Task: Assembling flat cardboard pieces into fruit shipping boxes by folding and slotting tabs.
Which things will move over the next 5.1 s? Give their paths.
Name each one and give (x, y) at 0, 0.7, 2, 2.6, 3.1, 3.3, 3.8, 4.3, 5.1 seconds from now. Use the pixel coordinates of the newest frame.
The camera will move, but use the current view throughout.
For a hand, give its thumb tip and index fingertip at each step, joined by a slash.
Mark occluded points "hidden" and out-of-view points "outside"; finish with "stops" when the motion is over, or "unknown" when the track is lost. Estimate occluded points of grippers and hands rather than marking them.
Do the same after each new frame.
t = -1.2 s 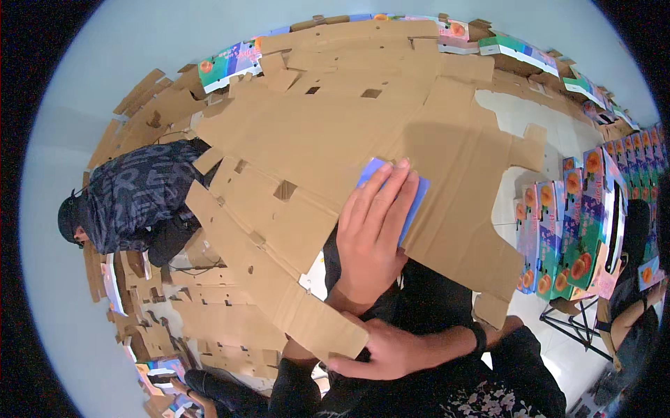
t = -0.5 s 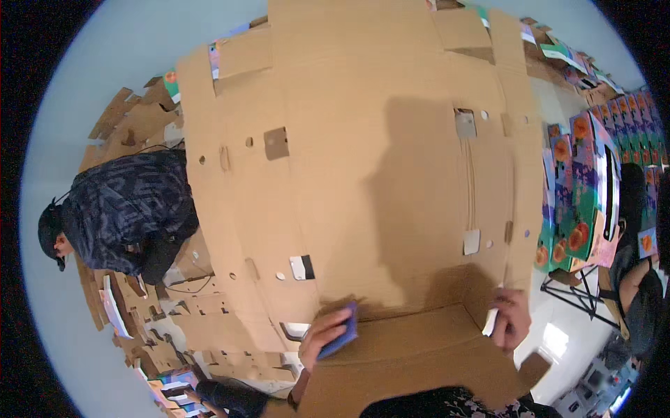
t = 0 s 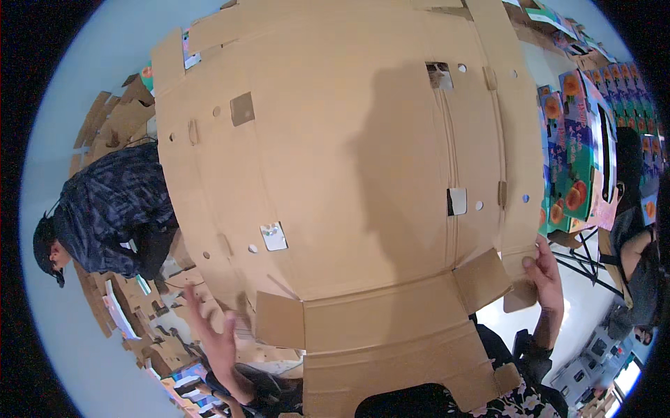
printed cardboard peach box: (351, 178) (355, 188) (364, 171) (365, 160) (363, 160) (365, 157) (364, 153) (356, 174) (367, 252)
left hand: (234, 312)/(194, 286) (245, 350)/(218, 317) (327, 355)/(306, 307) (283, 305)/(256, 244) (281, 311)/(266, 263) (282, 294)/(266, 238) (281, 261)/(258, 216) (270, 322)/(226, 277) (222, 278)/(207, 216)
right hand: (525, 263)/(528, 230) (537, 312)/(567, 261) (482, 317)/(464, 258) (508, 242)/(501, 189) (514, 246)/(503, 194) (509, 235)/(493, 195) (491, 210)/(491, 174) (555, 203)/(532, 143) (529, 213)/(495, 188)

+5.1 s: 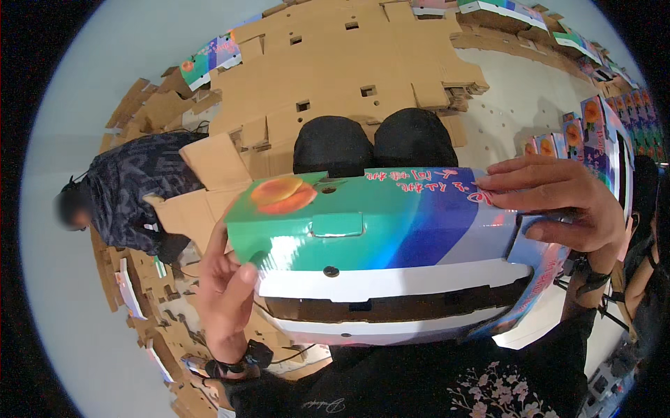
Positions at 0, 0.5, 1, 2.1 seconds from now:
printed cardboard peach box: (382, 251) (386, 245) (324, 144) (377, 160)
left hand: (249, 259)/(241, 206) (210, 224)/(240, 202) (156, 191)/(184, 120) (283, 284)/(240, 277)
right hand: (534, 231)/(502, 205) (566, 189)/(551, 144) (430, 274)/(451, 153) (501, 245)/(511, 225)

